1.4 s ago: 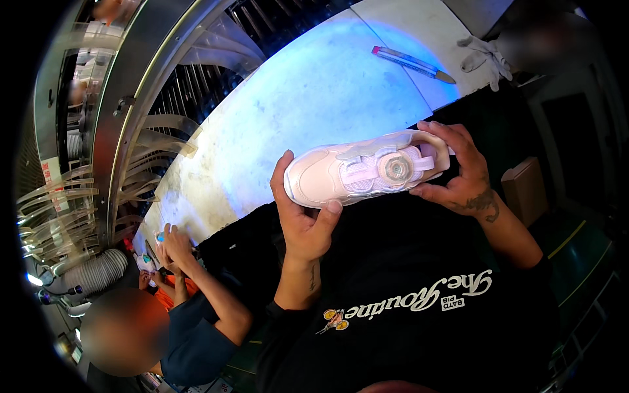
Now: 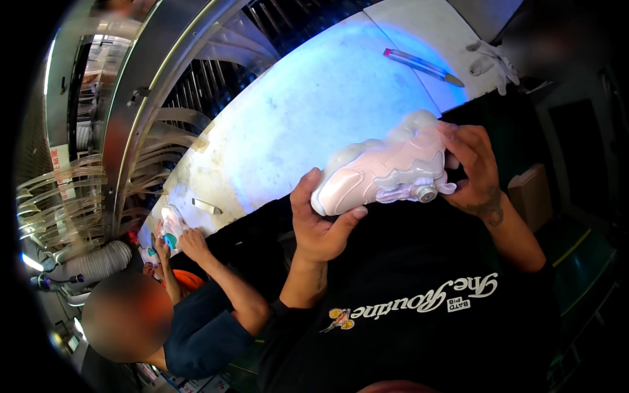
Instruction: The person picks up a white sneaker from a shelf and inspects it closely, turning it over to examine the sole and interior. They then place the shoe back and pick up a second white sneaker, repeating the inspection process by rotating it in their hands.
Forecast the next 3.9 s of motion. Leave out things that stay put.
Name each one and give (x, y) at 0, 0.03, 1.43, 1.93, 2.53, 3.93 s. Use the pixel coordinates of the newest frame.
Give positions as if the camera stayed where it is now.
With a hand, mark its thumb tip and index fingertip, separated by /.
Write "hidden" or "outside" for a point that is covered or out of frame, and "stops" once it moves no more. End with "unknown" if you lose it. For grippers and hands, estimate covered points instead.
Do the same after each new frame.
pale pink and white sneaker: (383, 171) (383, 171) (384, 174) (394, 171) (411, 203) hidden
left hand: (363, 214)/(312, 171) (363, 214)/(313, 173) (347, 211)/(318, 195) (355, 186)/(339, 198) (370, 179)/(379, 194) (297, 150)/(274, 142)
right hand: (430, 168)/(443, 134) (430, 168)/(443, 135) (425, 177)/(421, 164) (432, 171)/(422, 157) (444, 228)/(446, 152) unknown

